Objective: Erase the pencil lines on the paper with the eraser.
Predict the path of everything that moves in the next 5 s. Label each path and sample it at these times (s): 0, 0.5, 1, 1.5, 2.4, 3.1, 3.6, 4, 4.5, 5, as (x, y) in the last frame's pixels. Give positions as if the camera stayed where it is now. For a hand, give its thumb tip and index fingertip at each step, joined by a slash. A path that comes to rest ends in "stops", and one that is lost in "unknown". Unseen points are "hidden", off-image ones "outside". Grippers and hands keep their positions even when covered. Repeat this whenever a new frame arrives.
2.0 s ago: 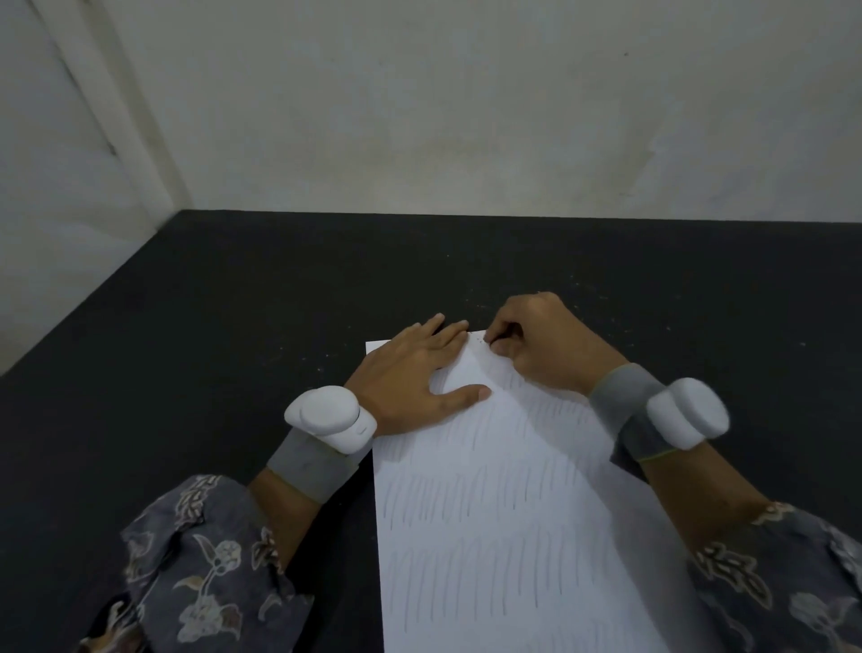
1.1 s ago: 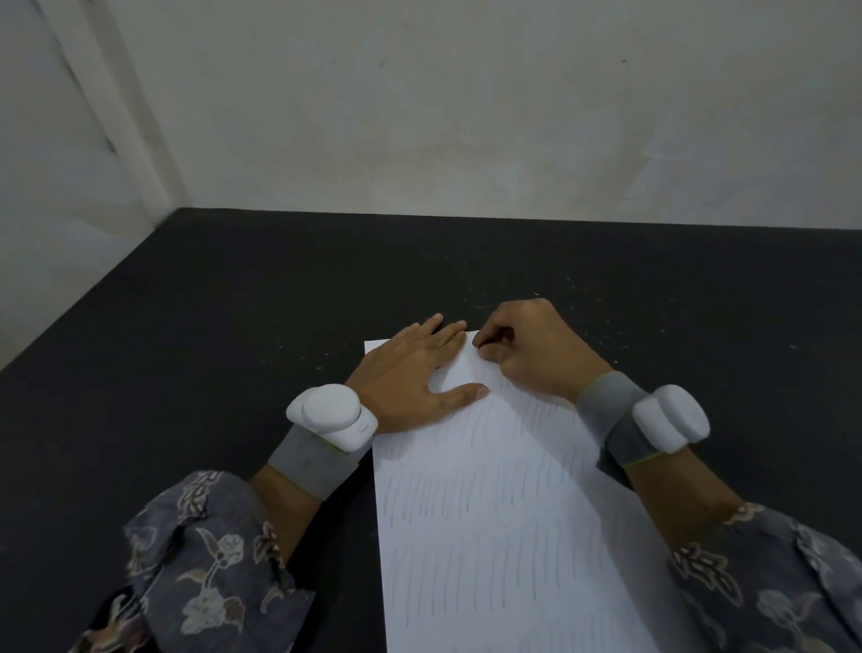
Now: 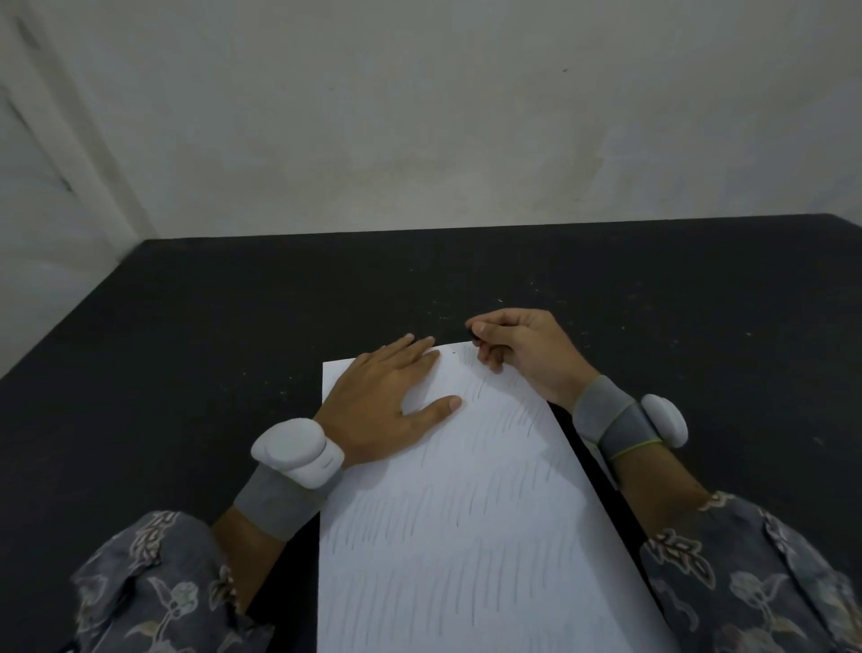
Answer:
small dark eraser: (474, 335) (469, 349) (464, 349) (464, 348) (448, 354) (446, 353) (469, 347) (449, 355) (469, 337) (459, 350)
left hand: (466, 399)/(441, 342) (459, 405)/(442, 355) (457, 409)/(446, 351) (465, 401)/(456, 346) (472, 407)/(447, 351) (471, 409)/(442, 354) (472, 419)/(444, 345) (465, 418)/(445, 345) stops
right hand: (478, 329)/(464, 327) (471, 349)/(461, 341) (468, 347)/(456, 338) (469, 345)/(458, 333) (455, 349)/(444, 346) (455, 349)/(443, 343) (471, 344)/(459, 337) (457, 350)/(444, 346) (473, 337)/(461, 326) (463, 347)/(449, 338)

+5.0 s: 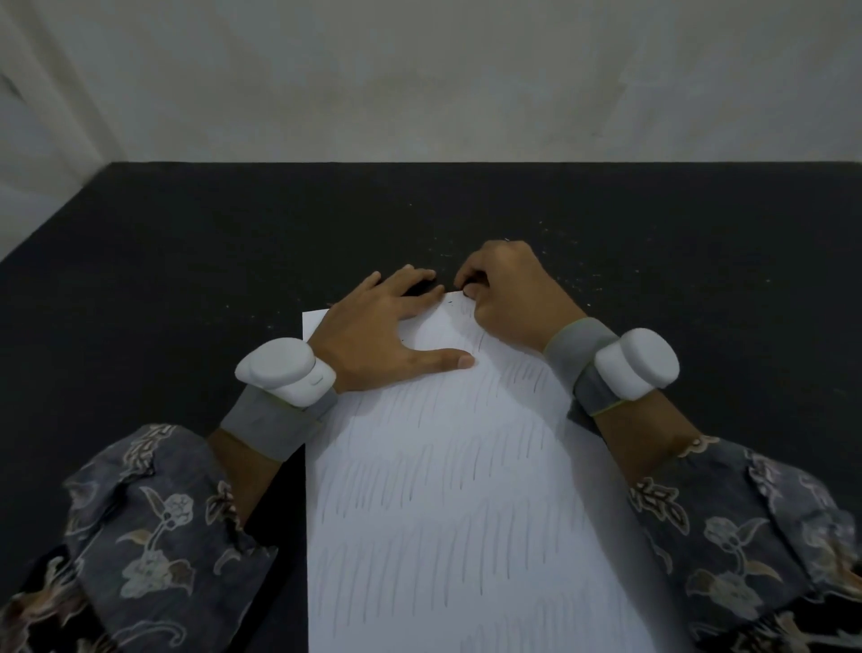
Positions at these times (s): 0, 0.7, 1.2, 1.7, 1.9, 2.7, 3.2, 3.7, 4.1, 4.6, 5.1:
small dark eraser: (462, 288) (451, 292) (448, 308) (448, 293) (449, 310) (457, 289) (452, 301) (458, 300) (455, 295) (455, 285) (454, 300)
right hand: (467, 285)/(451, 275) (455, 288)/(443, 284) (454, 305)/(440, 303) (452, 286)/(439, 282) (454, 302)/(439, 297) (459, 280)/(452, 277) (453, 296)/(444, 291) (456, 296)/(453, 290) (454, 292)/(453, 291) (455, 282)/(456, 279) (451, 300)/(452, 298)

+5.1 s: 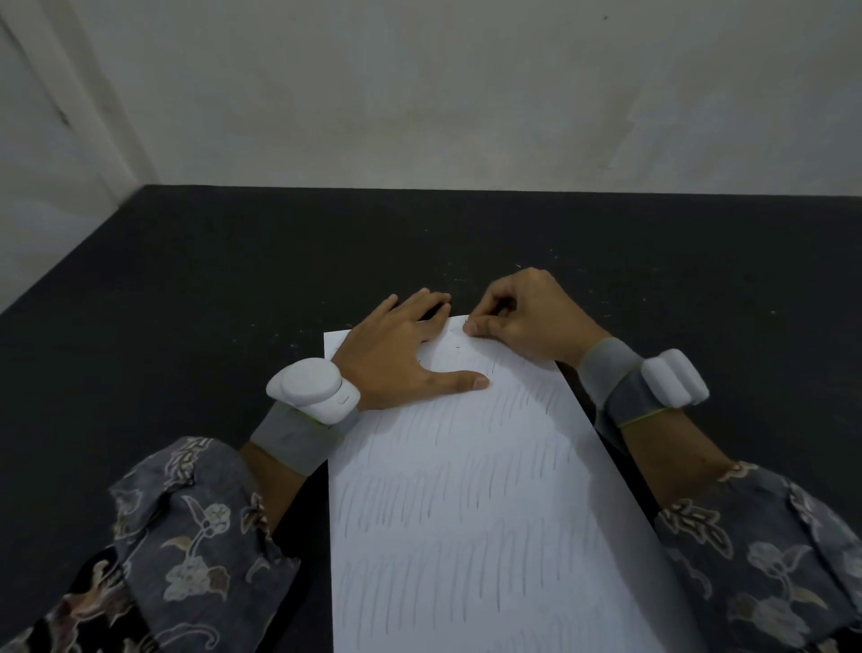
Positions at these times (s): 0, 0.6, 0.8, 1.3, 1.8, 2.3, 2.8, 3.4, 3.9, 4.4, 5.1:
small dark eraser: (467, 323) (467, 316) (468, 319) (470, 313) (475, 330) (476, 314) (470, 320) (475, 316) (470, 308) (482, 297) (477, 299)
white paper with pencil lines: (466, 474) (466, 474) (466, 474) (466, 474) (466, 474) (466, 474) (466, 474) (466, 474) (469, 453) (455, 439) (461, 442)
left hand: (485, 381)/(450, 299) (483, 380)/(450, 300) (485, 379)/(452, 299) (485, 381)/(450, 299) (484, 385)/(450, 307) (480, 377)/(463, 306) (479, 376)/(464, 307) (480, 376)/(464, 304) (491, 355)/(439, 330) (484, 379)/(458, 302) (486, 383)/(456, 302)
right hand: (465, 323)/(466, 321) (465, 317)/(466, 317) (465, 323)/(468, 321) (470, 313)/(470, 311) (472, 331)/(474, 330) (469, 316)/(473, 316) (466, 323)/(467, 323) (472, 320)/(474, 319) (469, 308)/(470, 306) (480, 298)/(482, 300) (477, 296)/(478, 295)

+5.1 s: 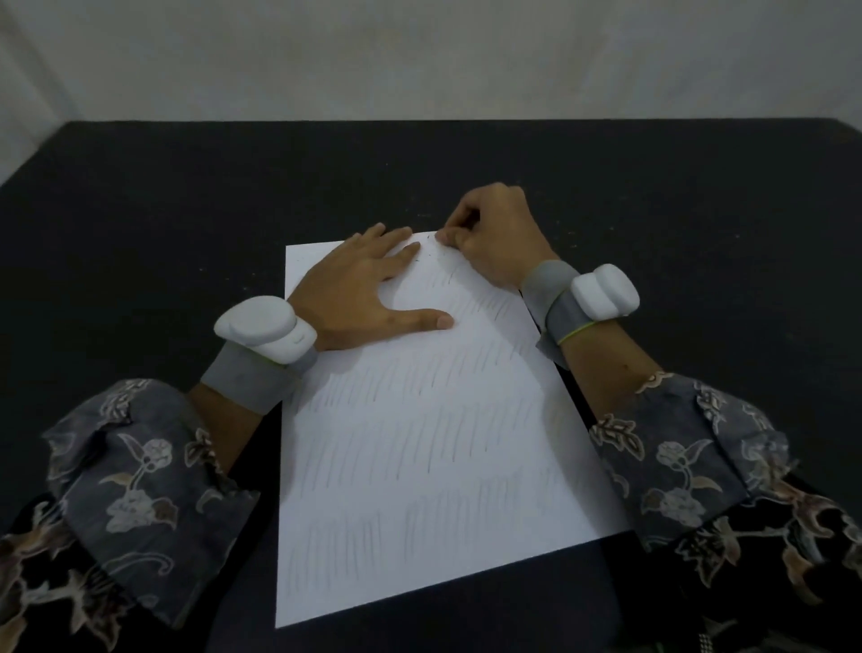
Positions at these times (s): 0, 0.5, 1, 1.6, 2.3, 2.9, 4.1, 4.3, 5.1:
white paper with pencil lines: (420, 373) (420, 373) (420, 373) (420, 373) (420, 373) (420, 373) (420, 373) (420, 373) (416, 399)

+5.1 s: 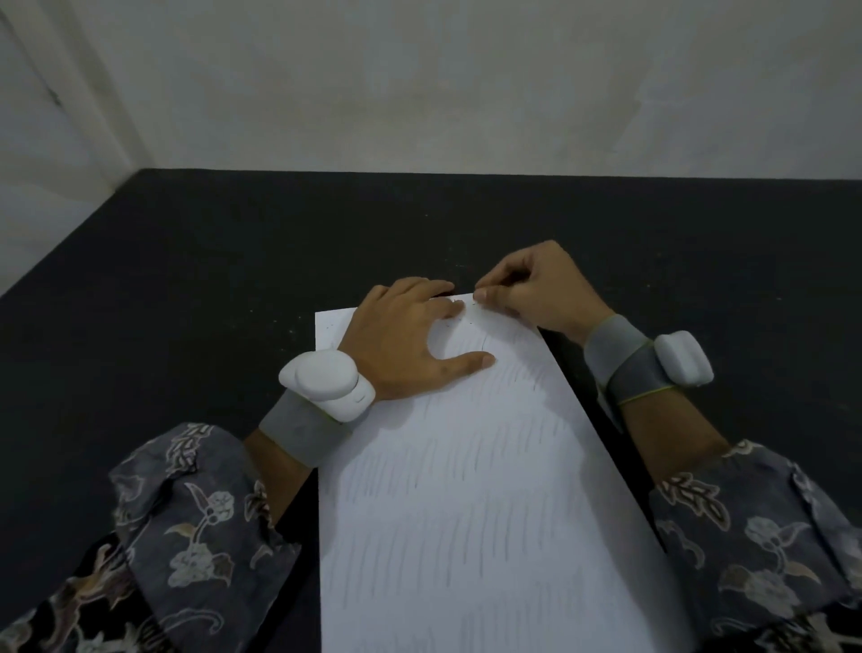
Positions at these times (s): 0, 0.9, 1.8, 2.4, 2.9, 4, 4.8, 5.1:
small dark eraser: (475, 291) (479, 291) (483, 291) (479, 309) (479, 292) (481, 290) (481, 304) (495, 274)
right hand: (475, 291)/(472, 287) (478, 291)/(475, 289) (480, 294)/(477, 290) (479, 311)/(474, 307) (479, 292)/(473, 285) (482, 290)/(476, 284) (482, 303)/(475, 296) (495, 275)/(490, 267)

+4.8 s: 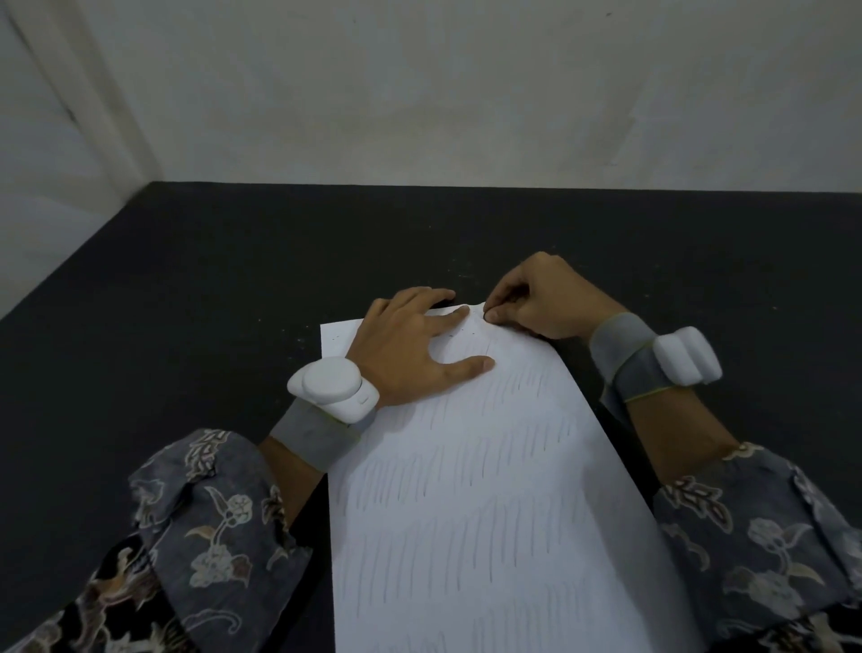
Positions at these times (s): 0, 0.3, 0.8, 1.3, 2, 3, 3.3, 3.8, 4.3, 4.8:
small dark eraser: (485, 312) (499, 283) (482, 310) (484, 308) (487, 307) (476, 303) (482, 291) (477, 303) stops
white paper with pencil lines: (459, 460) (459, 460) (459, 460) (459, 460) (459, 460) (443, 477) (449, 465) (442, 460) stops
left hand: (487, 358)/(468, 304) (489, 357)/(481, 305) (491, 357)/(481, 312) (492, 356)/(469, 315) (491, 353)/(470, 303) (494, 360)/(459, 322) (492, 359)/(454, 310) (487, 360)/(457, 307) (486, 361)/(463, 304) (484, 360)/(466, 302)
right hand: (486, 311)/(479, 305) (499, 284)/(494, 277) (484, 309)/(477, 302) (484, 306)/(479, 299) (488, 304)/(482, 298) (477, 303)/(477, 304) (484, 289)/(483, 290) (477, 305)/(474, 301) stops

